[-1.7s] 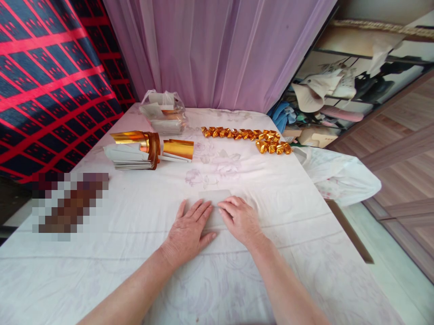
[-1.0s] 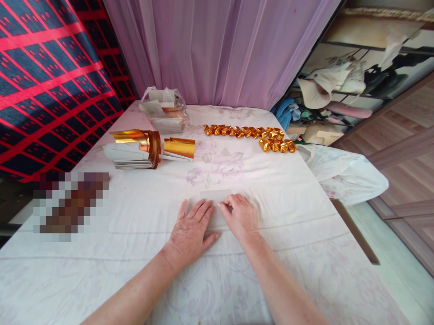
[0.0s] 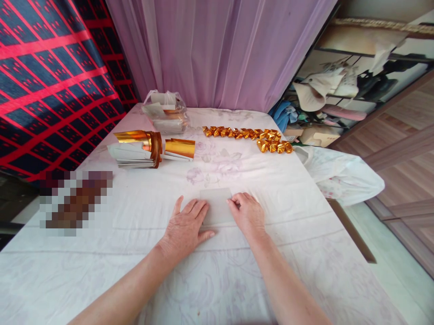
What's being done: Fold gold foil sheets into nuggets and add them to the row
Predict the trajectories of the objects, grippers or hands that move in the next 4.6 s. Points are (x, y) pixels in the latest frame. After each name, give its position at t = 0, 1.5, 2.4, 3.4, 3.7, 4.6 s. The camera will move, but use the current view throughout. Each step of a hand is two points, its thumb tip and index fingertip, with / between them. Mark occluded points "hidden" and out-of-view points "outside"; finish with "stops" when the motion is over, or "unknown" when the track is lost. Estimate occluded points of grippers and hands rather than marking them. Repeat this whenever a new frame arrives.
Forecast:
left hand: (215, 229)/(211, 207) (211, 227)/(211, 211) (207, 211)/(208, 211) (222, 232)/(219, 208) stops
right hand: (230, 199)/(232, 204) (239, 216)/(225, 211) (232, 207)/(231, 211) (230, 203)/(232, 209) (231, 202)/(232, 207) (229, 206)/(229, 204)

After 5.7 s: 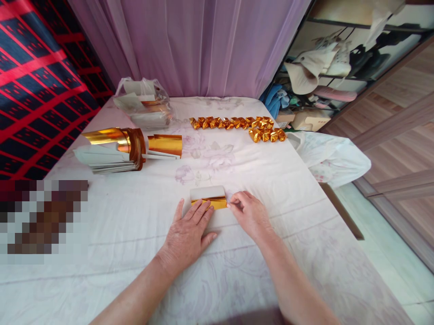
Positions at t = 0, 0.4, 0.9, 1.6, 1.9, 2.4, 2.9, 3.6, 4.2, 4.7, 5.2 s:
left hand: (217, 232)/(214, 209) (217, 231)/(213, 208) (201, 234)/(199, 209) (184, 221)/(193, 204) (177, 217)/(189, 196) (179, 219)/(193, 200) (191, 227)/(196, 211) (192, 224)/(197, 208) (192, 222)/(197, 208) (213, 217)/(211, 198) (201, 222)/(200, 202)
right hand: (232, 203)/(232, 204) (222, 202)/(211, 202) (216, 205)/(212, 204) (203, 209)/(210, 204) (197, 209)/(210, 201) (197, 209)/(209, 200) (219, 206)/(223, 199) (207, 222)/(203, 203) (212, 217)/(215, 197) stops

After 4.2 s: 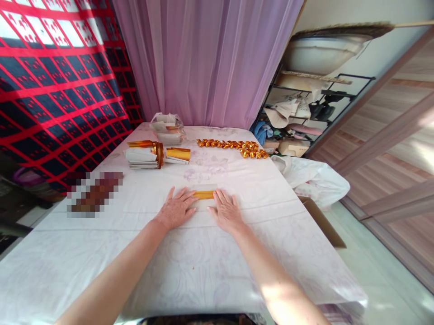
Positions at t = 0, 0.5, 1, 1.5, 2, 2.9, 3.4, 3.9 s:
left hand: (194, 208)/(199, 199) (210, 205)/(209, 194) (201, 208)/(201, 196) (196, 208)/(200, 197) (199, 206)/(203, 201) (197, 202)/(201, 201) stops
right hand: (209, 206)/(212, 193) (210, 207)/(214, 193) (208, 206)/(212, 192) (210, 208)/(211, 195) (214, 202)/(211, 193) (209, 200)/(207, 203) (210, 198)/(210, 202) (210, 197)/(211, 202)

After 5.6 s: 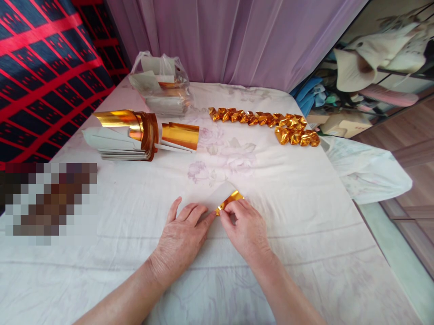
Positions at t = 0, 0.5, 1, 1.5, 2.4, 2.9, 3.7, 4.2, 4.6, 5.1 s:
left hand: (205, 225)/(215, 213) (204, 224)/(215, 214) (204, 223)/(215, 213) (205, 223)/(215, 213) (215, 231)/(218, 214) (211, 231)/(214, 216) (208, 228)/(210, 217) (206, 227)/(207, 218) (206, 227)/(208, 218) (215, 229)/(217, 213)

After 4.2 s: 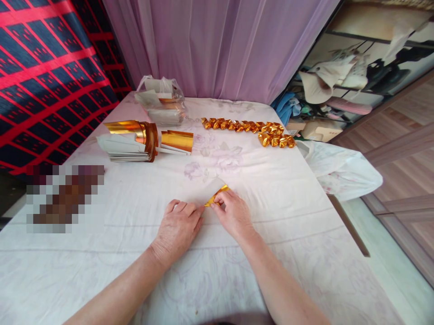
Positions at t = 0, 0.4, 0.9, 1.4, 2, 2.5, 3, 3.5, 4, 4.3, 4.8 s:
gold foil sheet with white backing: (213, 194) (215, 192) (218, 193) (210, 196) (210, 197) (211, 198) (209, 198) (211, 198) (206, 197) (203, 198) (203, 198)
left hand: (201, 216)/(202, 210) (201, 216)/(203, 209) (209, 218)/(211, 205) (196, 216)/(202, 210) (195, 216)/(202, 209) (196, 217)/(204, 207) (196, 216)/(202, 210) (196, 217)/(202, 209) (196, 210)/(197, 203) (196, 207)/(194, 202) (196, 204)/(192, 202)
right hand: (214, 204)/(215, 204) (223, 203)/(219, 204) (219, 203)/(217, 203) (208, 218)/(203, 208) (219, 220)/(213, 210) (208, 221)/(205, 209) (209, 220)/(205, 209) (220, 213)/(214, 204) (224, 211)/(217, 202) (226, 215)/(216, 203) (222, 204)/(212, 199)

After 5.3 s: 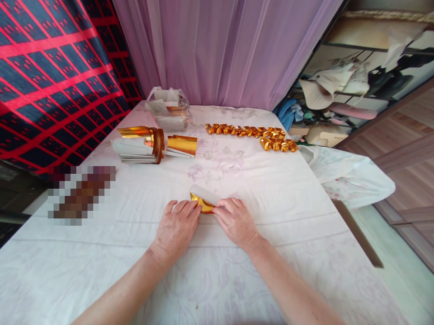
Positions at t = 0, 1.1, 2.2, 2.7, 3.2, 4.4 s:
left hand: (196, 215)/(202, 208) (203, 224)/(209, 209) stops
right hand: (215, 212)/(211, 213) (218, 208)/(216, 210) (218, 207)/(218, 210) (218, 207)/(219, 210) (218, 207)/(218, 209) (216, 206)/(217, 204)

